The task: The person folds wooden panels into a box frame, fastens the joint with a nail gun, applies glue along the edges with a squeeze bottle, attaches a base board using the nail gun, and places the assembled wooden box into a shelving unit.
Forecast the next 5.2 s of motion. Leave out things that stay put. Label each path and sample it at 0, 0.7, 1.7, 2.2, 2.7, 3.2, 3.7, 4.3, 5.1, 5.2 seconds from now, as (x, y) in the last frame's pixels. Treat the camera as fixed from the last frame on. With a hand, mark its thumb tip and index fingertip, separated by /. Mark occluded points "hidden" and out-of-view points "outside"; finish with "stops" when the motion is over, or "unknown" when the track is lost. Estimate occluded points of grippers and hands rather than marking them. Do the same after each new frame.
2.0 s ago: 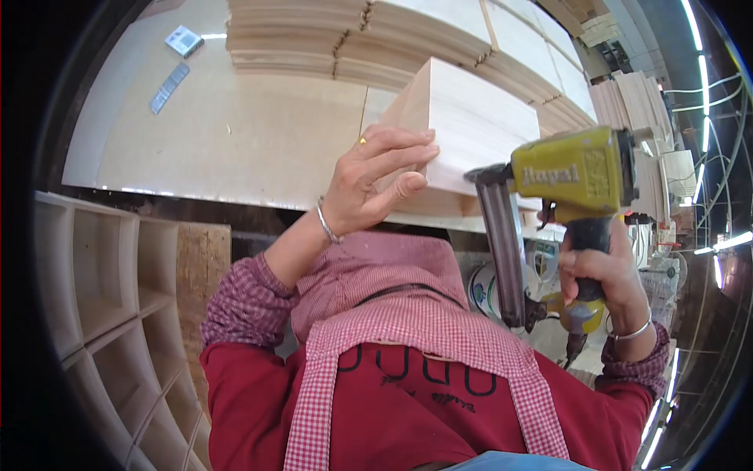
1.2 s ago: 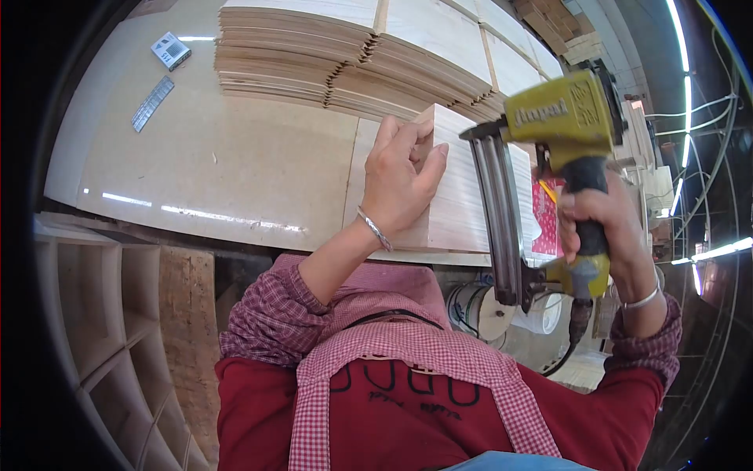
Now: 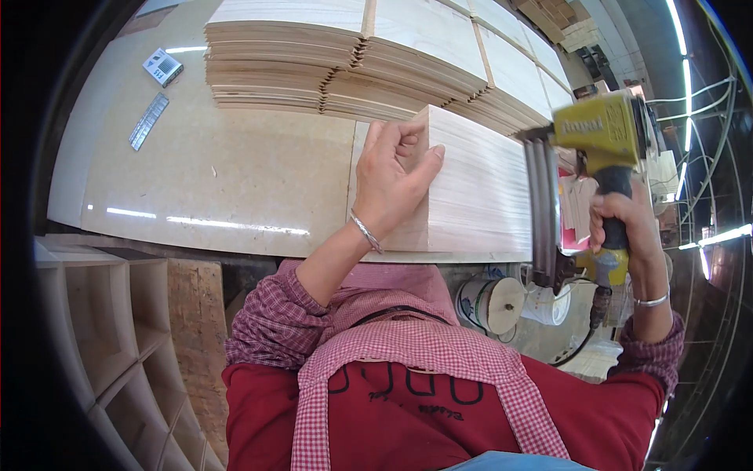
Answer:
light wooden box frame: (453, 183) (411, 167) (383, 150) (379, 156) (374, 153) (375, 151) (357, 239) (351, 254) (353, 196) (390, 177)
yellow pneumatic nail gun: (588, 177) (565, 255) (584, 264) (590, 293) (589, 295) (593, 285) (570, 223) (543, 203) (551, 217) (551, 217)
left hand: (434, 151)/(423, 135) (489, 80)/(466, 94) (442, 209)/(445, 167) (451, 226)/(457, 185) (450, 227)/(455, 186) (443, 226)/(450, 185) (341, 339)/(328, 302) (311, 375)/(243, 322) (298, 273)/(269, 219) (338, 235)/(322, 187)
right hand: (597, 205)/(596, 199) (557, 270)/(557, 263) (563, 269)/(563, 261) (570, 279)/(568, 264) (565, 284)/(563, 264) (574, 277)/(571, 254) (562, 236)/(565, 227) (534, 212)/(542, 207) (456, 250)/(452, 223) (473, 248)/(474, 225)

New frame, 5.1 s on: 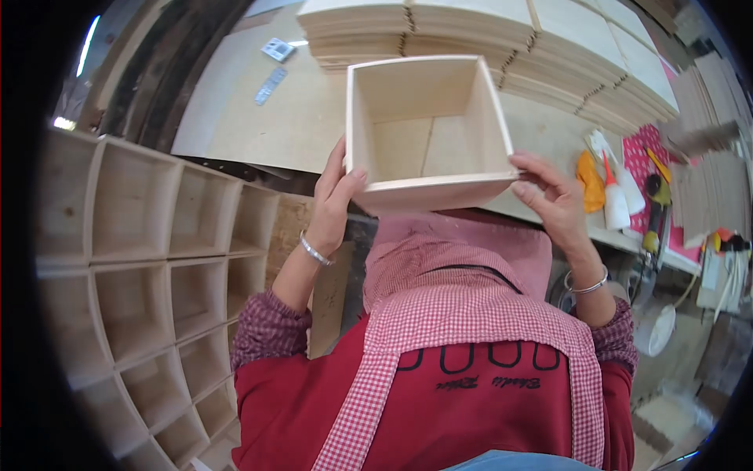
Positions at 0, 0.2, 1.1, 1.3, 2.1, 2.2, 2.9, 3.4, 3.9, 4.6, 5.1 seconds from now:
light wooden box frame: (428, 132) (471, 126) (472, 124) (472, 125) (473, 127) (473, 127) (470, 113) (472, 115) (484, 124) stops
white glue bottle with red nozzle: (615, 200) (615, 200) (615, 200) (615, 200) (615, 200) (615, 200) (615, 200) (621, 204) (635, 151) (485, 125) (487, 109)
left hand: (358, 171)/(350, 134) (399, 149)/(398, 119) (387, 126)/(394, 110) (382, 134)/(391, 118) (391, 137)/(398, 114) (391, 137)/(398, 114) (363, 124)/(374, 110) (366, 124)/(378, 115) (374, 118)/(392, 113) (367, 131)/(369, 127) (368, 132)/(369, 129)
right hand: (515, 188)/(511, 159) (542, 197)/(542, 172) (540, 193)/(535, 181) (536, 197)/(534, 193) (539, 69)/(548, 79) (539, 63)/(551, 78) (619, 211)/(623, 215) (618, 216)/(622, 212) (656, 175)/(641, 154) (542, 138)/(548, 102) (542, 127)/(554, 87)

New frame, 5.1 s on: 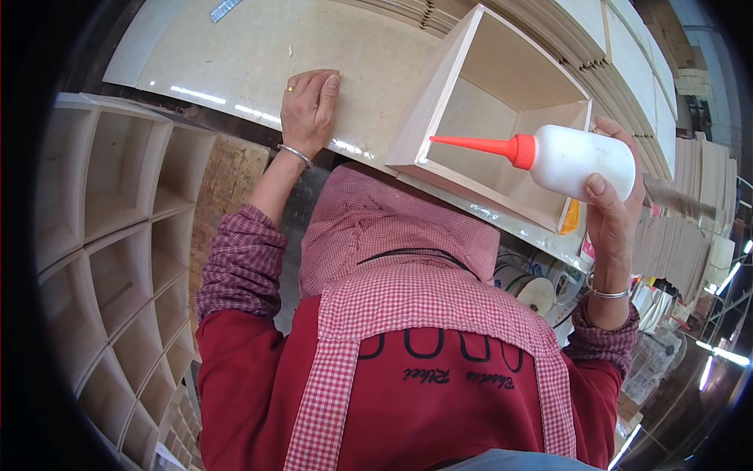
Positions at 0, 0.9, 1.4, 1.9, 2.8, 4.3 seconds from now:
white glue bottle with red nozzle: (567, 160) (592, 54) (600, 41) (642, 100) (661, 174) (578, 202)
left hand: (336, 81)/(337, 76) (333, 88)/(335, 79) (332, 87)/(333, 78) (322, 84)/(325, 76) (312, 78)/(317, 71) (334, 78)/(333, 73)
right hand: (586, 177)/(596, 121) (604, 79)/(609, 56) (607, 62)/(611, 45) (635, 113)/(640, 94) (639, 183)/(649, 162) (585, 209)/(601, 146)

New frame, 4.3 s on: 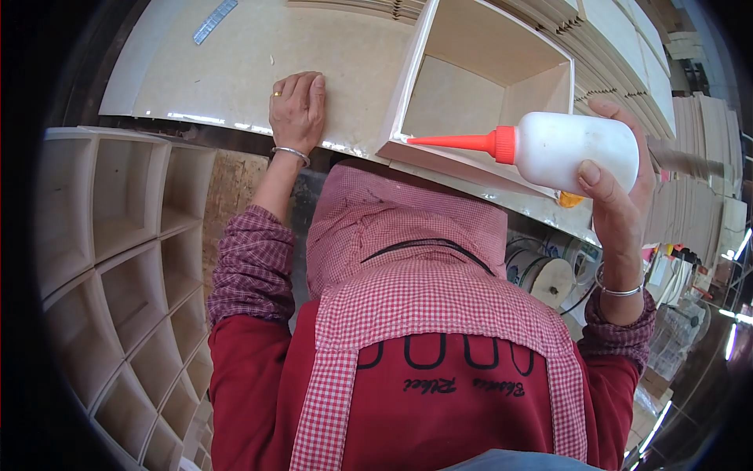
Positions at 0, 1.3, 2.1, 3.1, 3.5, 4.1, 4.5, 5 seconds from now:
white glue bottle with red nozzle: (560, 151) (600, 211) (591, 195) stops
thin pinkish plywood base board: hidden hidden hidden (732, 261) (647, 113) (536, 80) (509, 84) (503, 95)
left hand: (320, 81)/(320, 76) (278, 91)/(281, 80) (227, 103)/(219, 88) (311, 110)/(306, 98) (323, 68)/(326, 52) (404, 122)/(395, 52) (390, 137)/(390, 90) (389, 135)/(387, 100)
right hand: (581, 170)/(591, 105) (604, 223)/(605, 213) (656, 224)/(657, 225) (713, 289)/(712, 286) (670, 184)/(674, 167) (587, 141)/(592, 115) (561, 156)/(567, 133) (557, 160)/(559, 140)

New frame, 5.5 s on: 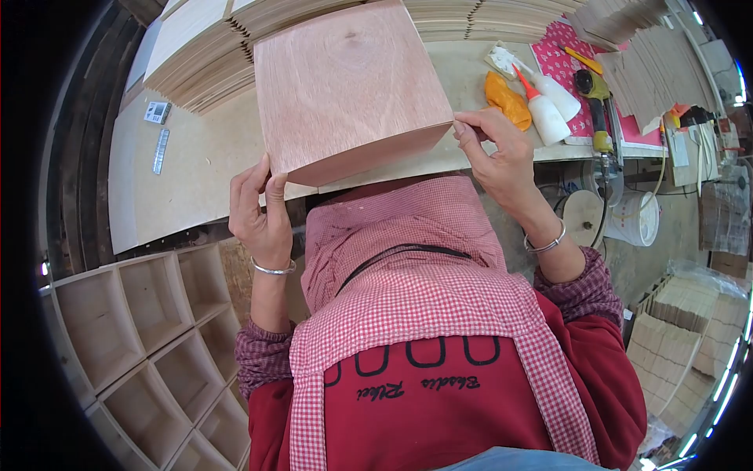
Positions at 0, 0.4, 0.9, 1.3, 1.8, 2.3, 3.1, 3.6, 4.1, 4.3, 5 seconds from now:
light wooden box frame: (365, 159) (365, 159) (365, 159) (365, 159) (365, 159) (365, 159) (365, 159) (365, 159) (351, 162) (342, 162) (337, 165)
yellow pneumatic nail gun: (600, 106) (600, 106) (600, 106) (600, 106) (600, 106) (601, 108) (556, 155) (548, 149) (499, 143) (483, 141) (491, 137)
thin pinkish plywood base board: (349, 85) (351, 86) (350, 91) (344, 91) (341, 89) (350, 91) (348, 89) (347, 89) (342, 89) (338, 89) (329, 96)
left hand: (282, 174)/(268, 156) (282, 172)/(271, 155) (304, 177)/(288, 155) (288, 173)/(274, 155) (272, 178)/(264, 159) (276, 180)/(268, 158) (292, 167)/(283, 148) (296, 167)/(286, 149) (306, 164)/(294, 146) (308, 163)/(295, 145) (314, 166)/(299, 147)
right hand: (460, 131)/(455, 119) (466, 134)/(458, 119) (476, 133)/(473, 122) (464, 135)/(458, 122) (572, 111)/(576, 96) (597, 122)/(605, 113) (566, 201)/(570, 185) (559, 194)/(565, 182) (514, 217)/(495, 163) (502, 214)/(484, 155) (525, 214)/(500, 127)

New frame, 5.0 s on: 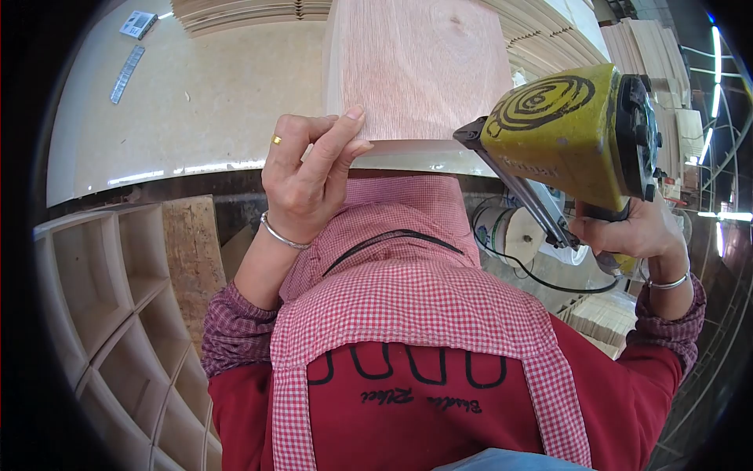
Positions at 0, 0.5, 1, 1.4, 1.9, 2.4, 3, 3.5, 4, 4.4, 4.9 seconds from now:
light wooden box frame: (394, 144) (340, 77) (343, 69) (341, 68) (353, 124) (344, 118) hidden hidden hidden hidden hidden
yellow pneumatic nail gun: (565, 171) (566, 173) (515, 163) (510, 164) (594, 93) (574, 82) (588, 91) (592, 101) (592, 75) (582, 46) (578, 43)
thin pinkish plywood base board: (421, 68) (422, 62) (410, 44) (405, 44) (437, 65) (438, 65) (421, 70) (421, 73) (421, 77) (425, 74) (427, 73)
left hand: (363, 137)/(364, 111) (361, 139)/(369, 108) (333, 145)/(367, 110) (339, 142)/(368, 111) (361, 26)/(359, 5) (363, 25)/outside (340, 23)/outside (336, 22)/(325, 2) (338, 27)/(326, 4) (341, 27)/(327, 5) (345, 27)/(331, 3)
right hand: (581, 235)/(572, 165) (577, 243)/(573, 209) (538, 246)/(526, 185) (529, 239)/(508, 167) (599, 118)/(597, 105) (575, 106)/(577, 97) (596, 119)/(591, 108) (603, 133)/(591, 114) (604, 103)/(592, 85) (590, 61)/(577, 55) (585, 57)/(572, 54)

